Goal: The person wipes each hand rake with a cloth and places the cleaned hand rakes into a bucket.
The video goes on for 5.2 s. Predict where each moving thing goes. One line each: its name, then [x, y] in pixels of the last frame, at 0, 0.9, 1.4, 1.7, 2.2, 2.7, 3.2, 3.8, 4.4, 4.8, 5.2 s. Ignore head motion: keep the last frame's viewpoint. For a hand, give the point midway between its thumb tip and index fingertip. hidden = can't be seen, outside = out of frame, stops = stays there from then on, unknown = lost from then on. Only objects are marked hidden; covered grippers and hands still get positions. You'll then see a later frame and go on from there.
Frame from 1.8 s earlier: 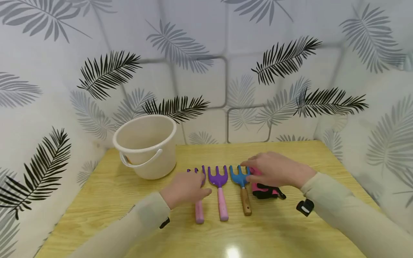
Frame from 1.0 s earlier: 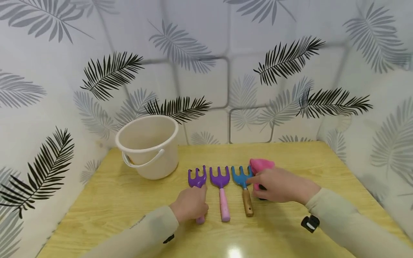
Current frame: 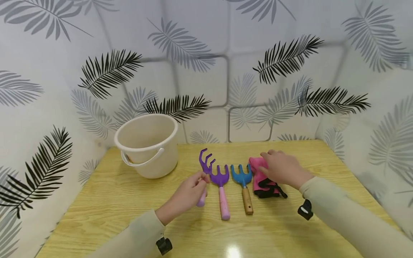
purple hand rake with pink handle: [206, 178] [192, 184] [187, 188] [204, 189] [208, 193] [214, 193] [206, 199] [207, 205] [217, 209] [210, 200] [208, 200]
pink cloth with black trim: [263, 178] [258, 181] [257, 165] [232, 174] [222, 181] [221, 177] [219, 183] [216, 183] [218, 181] [218, 185] [213, 174]
left hand: [208, 177] [211, 184] [210, 184] [213, 186] [216, 189] [220, 189] [221, 199] [218, 196] [225, 200] [220, 192] [221, 193]
right hand: [256, 160] [253, 165] [254, 157] [229, 166] [218, 176] [222, 175] [221, 178] [216, 175] [221, 173] [223, 177] [223, 168]

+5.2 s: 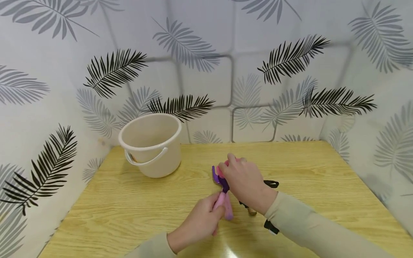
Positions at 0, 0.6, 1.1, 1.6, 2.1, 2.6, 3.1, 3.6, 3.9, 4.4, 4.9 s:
purple hand rake with pink handle: [223, 196] [222, 198] [219, 197] [218, 195] [219, 195] [220, 196] [216, 192] [217, 194] [215, 192] [216, 194] [220, 194]
pink cloth with black trim: [221, 172] [224, 174] [222, 175] [225, 180] [232, 174] [233, 173] [231, 182] [239, 176] [233, 183] [235, 182] [228, 186]
right hand: [227, 168] [228, 173] [225, 173] [227, 178] [233, 173] [233, 172] [232, 178] [239, 173] [234, 178] [237, 178] [231, 181]

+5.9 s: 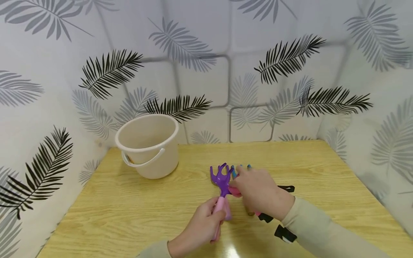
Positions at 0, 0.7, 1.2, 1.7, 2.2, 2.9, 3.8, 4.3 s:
pink cloth with black trim: [236, 191] [230, 188] [226, 186] [232, 186] [230, 189] [224, 181] [222, 174] [225, 185]
right hand: [237, 184] [232, 180] [228, 178] [235, 180] [237, 182] [228, 175] [226, 171] [229, 179]

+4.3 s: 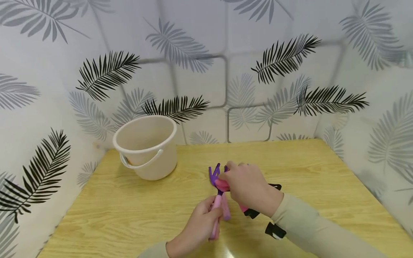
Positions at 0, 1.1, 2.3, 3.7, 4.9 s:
pink cloth with black trim: [223, 185] [225, 181] [223, 174] [226, 187] [225, 189]

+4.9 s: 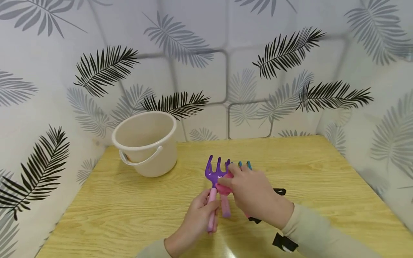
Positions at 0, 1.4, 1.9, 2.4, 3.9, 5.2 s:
purple hand rake with pink handle: [214, 191] [215, 194] [216, 198] [220, 199] [218, 201] [212, 192]
pink cloth with black trim: [225, 187] [230, 181] [238, 169] [231, 172] [232, 194] [231, 178]
left hand: [220, 192] [219, 194] [221, 198] [224, 199] [222, 200] [218, 192]
right hand: [229, 179] [233, 177] [239, 168] [234, 170] [225, 181] [230, 176]

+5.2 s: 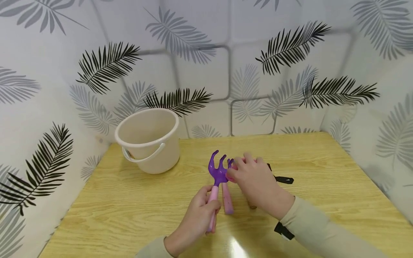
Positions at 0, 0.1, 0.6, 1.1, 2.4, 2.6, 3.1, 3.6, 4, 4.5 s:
purple hand rake with pink handle: [215, 189] [215, 190] [216, 189] [217, 191] [219, 192] [222, 194] [223, 198] [220, 198] [224, 200] [218, 196]
pink cloth with black trim: [233, 176] [233, 175] [226, 174] [226, 180] [231, 178] [225, 180] [226, 185] [225, 185] [221, 183] [236, 182]
left hand: [220, 189] [220, 189] [221, 188] [223, 190] [226, 192] [227, 192] [228, 199] [225, 199] [229, 202] [223, 196]
right hand: [233, 174] [236, 173] [231, 171] [231, 176] [233, 176] [229, 176] [230, 179] [229, 181] [225, 177] [239, 178]

